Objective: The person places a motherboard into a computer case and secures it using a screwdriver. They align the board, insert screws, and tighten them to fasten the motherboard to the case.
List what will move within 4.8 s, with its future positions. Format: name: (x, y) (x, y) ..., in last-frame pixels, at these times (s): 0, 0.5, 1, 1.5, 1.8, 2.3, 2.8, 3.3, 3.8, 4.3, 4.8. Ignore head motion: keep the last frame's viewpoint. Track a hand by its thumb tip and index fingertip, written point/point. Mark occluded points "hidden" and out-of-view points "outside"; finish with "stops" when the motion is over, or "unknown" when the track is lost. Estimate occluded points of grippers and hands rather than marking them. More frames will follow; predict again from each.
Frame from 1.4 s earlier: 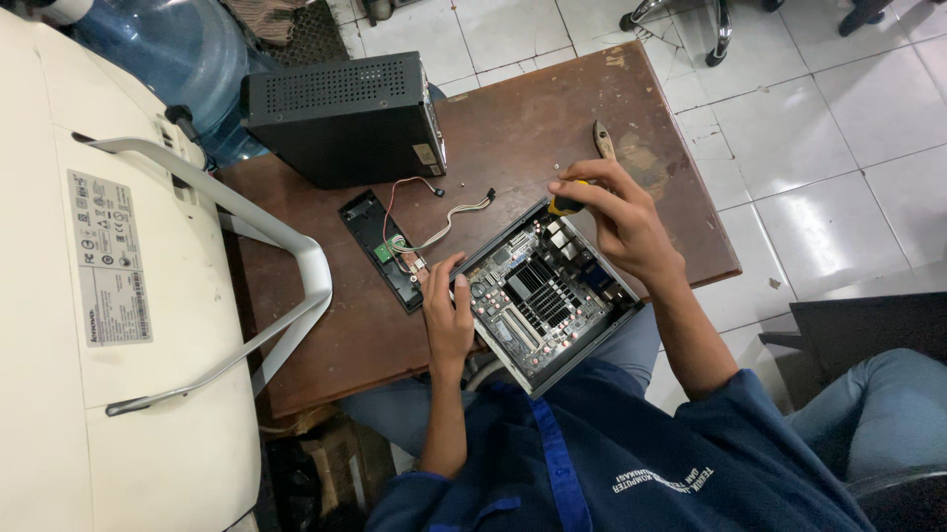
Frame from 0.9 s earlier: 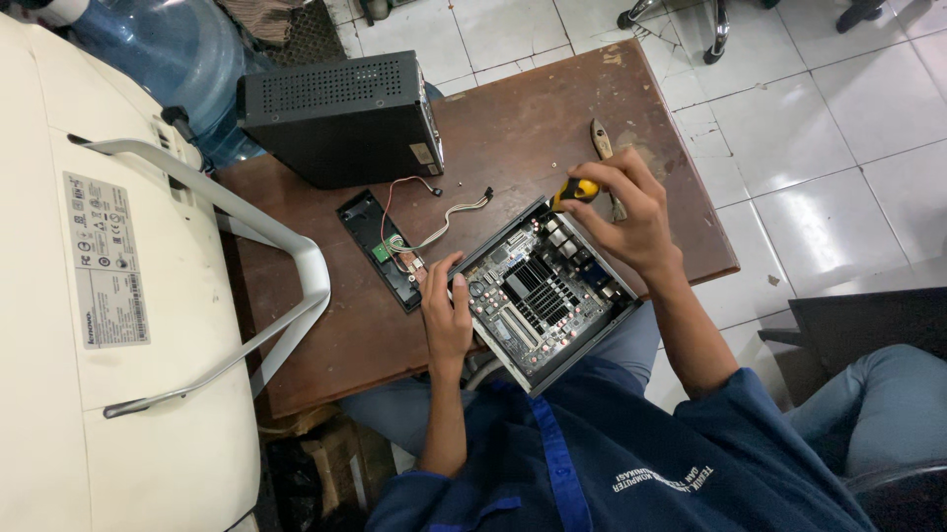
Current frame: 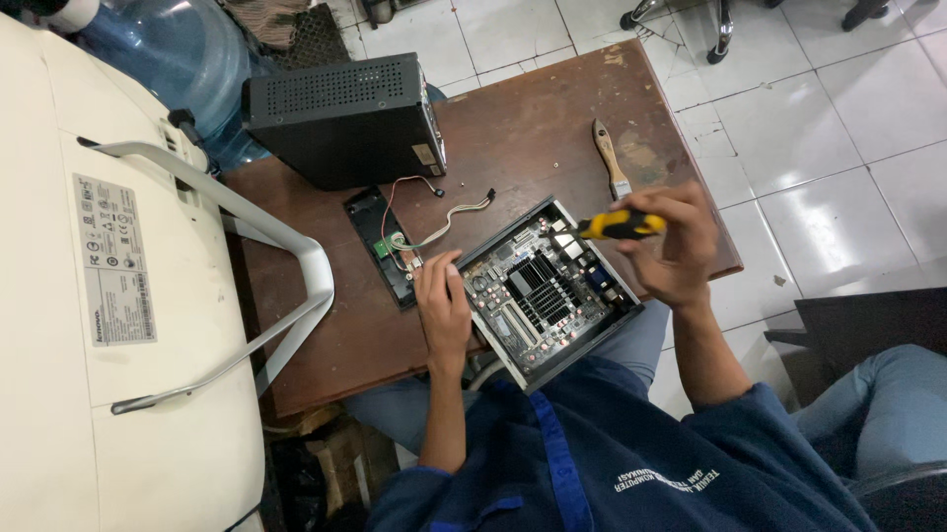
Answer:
yellow and black screwdriver: (607, 226) (762, 279) (644, 286) (630, 271) (633, 266) (639, 261) (646, 254) stops
open computer case with motherboard: (546, 293) (545, 292) (544, 288) (543, 274) stops
left hand: (442, 269)/(458, 249) (459, 262)/(456, 240) (519, 384)/(470, 288) (515, 321)/(474, 256) (507, 307)/(475, 249) (499, 299)/(475, 249) (491, 295)/(474, 249) (493, 294)/(472, 248) (478, 289)/(467, 249) (469, 282)/(451, 247) (463, 277)/(439, 245)
right hand: (611, 241)/(635, 202) (812, 297)/(805, 253) (612, 295)/(612, 253) (602, 277)/(603, 236) (605, 270)/(604, 230) (608, 260)/(603, 221) (620, 252)/(604, 230) (627, 255)/(609, 231) stops

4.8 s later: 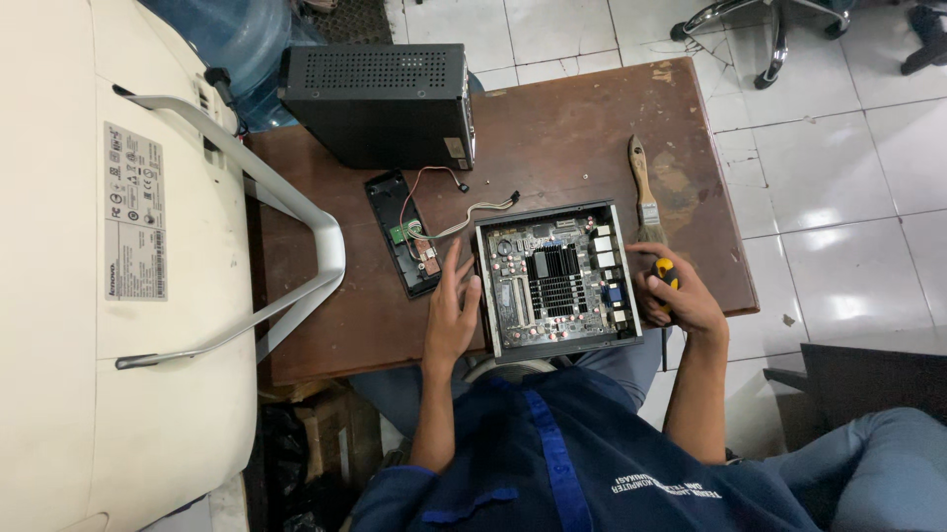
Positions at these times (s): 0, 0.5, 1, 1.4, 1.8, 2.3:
yellow and black screwdriver: (666, 278) (663, 276) (664, 277) (663, 277) (648, 285) (656, 286)
left hand: (475, 277)/(455, 240) (455, 267)/(434, 231) (433, 272)/(430, 229) (377, 278)/(411, 236) (379, 279)/(411, 237) (414, 300)/(419, 275)
right hand: (647, 279)/(629, 248) (644, 278)/(629, 250) (644, 278)/(628, 249) (643, 276)/(628, 250) (619, 289)/(622, 239) (627, 284)/(628, 247)

